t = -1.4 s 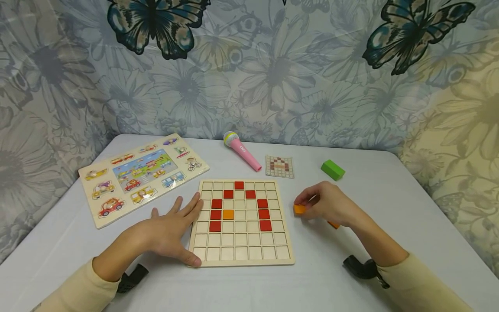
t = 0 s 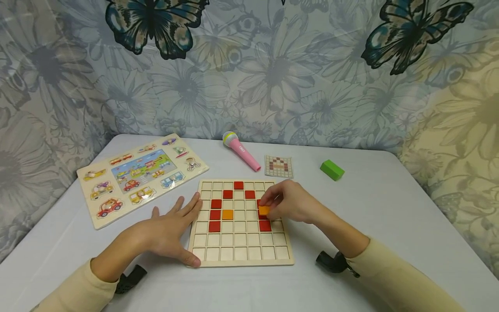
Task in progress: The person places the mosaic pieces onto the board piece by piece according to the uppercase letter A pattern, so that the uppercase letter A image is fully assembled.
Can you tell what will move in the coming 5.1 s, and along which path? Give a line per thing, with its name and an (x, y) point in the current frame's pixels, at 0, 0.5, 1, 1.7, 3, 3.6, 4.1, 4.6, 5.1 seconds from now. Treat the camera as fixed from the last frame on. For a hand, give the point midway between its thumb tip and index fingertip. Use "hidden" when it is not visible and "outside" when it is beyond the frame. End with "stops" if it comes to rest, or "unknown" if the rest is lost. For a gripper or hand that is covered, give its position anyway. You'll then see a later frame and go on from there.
orange square mosaic tile: (264, 210) (251, 212) (243, 213) stops
right hand: (273, 213) (259, 216) (250, 217) (246, 217) (249, 217) (265, 213) (282, 213) (301, 215) (320, 215)

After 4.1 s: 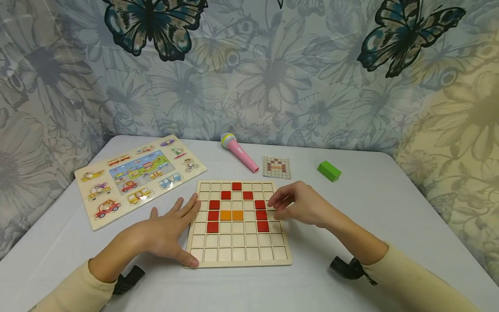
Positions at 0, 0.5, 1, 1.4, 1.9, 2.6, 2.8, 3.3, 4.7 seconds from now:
orange square mosaic tile: (331, 222) (331, 222) (331, 222) (331, 222) (331, 222) (329, 221) (324, 219) (310, 213) (279, 207)
right hand: (280, 214) (298, 216) (318, 215) (331, 218) (336, 225) (335, 225) (330, 223) (316, 216) (286, 209)

